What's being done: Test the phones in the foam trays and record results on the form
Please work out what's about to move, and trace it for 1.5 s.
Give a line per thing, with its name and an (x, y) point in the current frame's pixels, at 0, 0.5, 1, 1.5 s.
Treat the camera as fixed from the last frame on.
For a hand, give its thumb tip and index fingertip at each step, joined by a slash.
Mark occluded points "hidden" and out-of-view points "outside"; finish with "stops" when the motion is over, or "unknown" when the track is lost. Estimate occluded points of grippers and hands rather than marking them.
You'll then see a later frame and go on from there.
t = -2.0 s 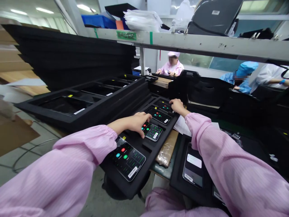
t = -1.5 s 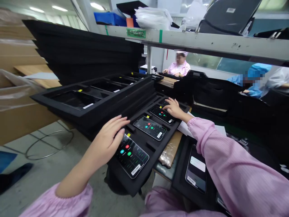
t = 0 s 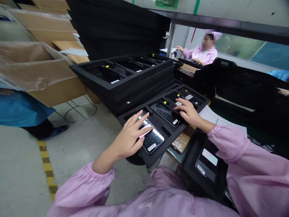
left hand: (142, 137)/(153, 130) (142, 135)/(150, 119) (142, 134)/(150, 119) (180, 173)/(201, 161)
right hand: (180, 113)/(173, 110) (188, 104)/(183, 102) (197, 98)/(192, 95) (224, 120)/(214, 113)

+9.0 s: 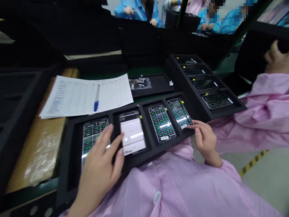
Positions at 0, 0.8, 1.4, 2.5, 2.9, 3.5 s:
left hand: (123, 152)/(129, 133) (90, 177)/(98, 158) (102, 183)/(106, 165) (78, 167)/(79, 149) (77, 167)/(81, 148) (78, 166)/(82, 148)
right hand: (196, 129)/(190, 127) (163, 155)/(154, 150) (159, 151)/(145, 145) (147, 78)/(141, 79) (148, 79)/(142, 78) (146, 80)/(141, 76)

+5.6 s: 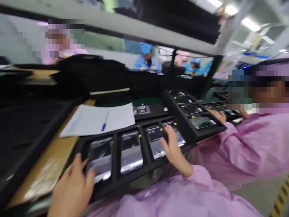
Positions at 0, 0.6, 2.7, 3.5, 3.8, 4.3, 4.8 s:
smartphone with yellow tab: (131, 151) (131, 151) (131, 151) (129, 139) (121, 135) (127, 133) (136, 136)
small USB test plug: hidden hidden (149, 151) (147, 151) (146, 150) (147, 149) (171, 137)
right hand: (161, 141)/(163, 129) (170, 138)/(171, 129) (151, 146)/(151, 153) (138, 170)/(139, 168) (141, 157)/(146, 163) (142, 154)/(147, 163) (172, 135)/(172, 143)

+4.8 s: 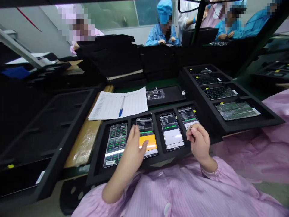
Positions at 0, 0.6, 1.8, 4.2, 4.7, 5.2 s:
smartphone with yellow tab: (138, 132) (145, 136) stops
smartphone with yellow tab: (172, 131) (173, 125) (169, 130) (165, 131) stops
small USB test plug: (189, 128) (190, 140) (206, 127) (168, 92) (171, 96) (171, 96)
right hand: (192, 127)/(191, 136) (193, 139)/(198, 143) (211, 126)/(213, 130) (164, 85)/(165, 86) (200, 127)/(197, 118) (198, 121)/(199, 112)

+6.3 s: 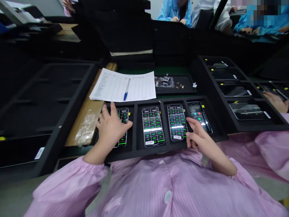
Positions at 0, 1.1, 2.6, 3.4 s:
left hand: (129, 119)/(111, 102) (153, 116)/(149, 98) (93, 128)/(100, 116) (107, 136)/(111, 122)
right hand: (185, 132)/(185, 119) (182, 122)/(177, 120) (154, 131)/(144, 121) (147, 143)/(150, 125)

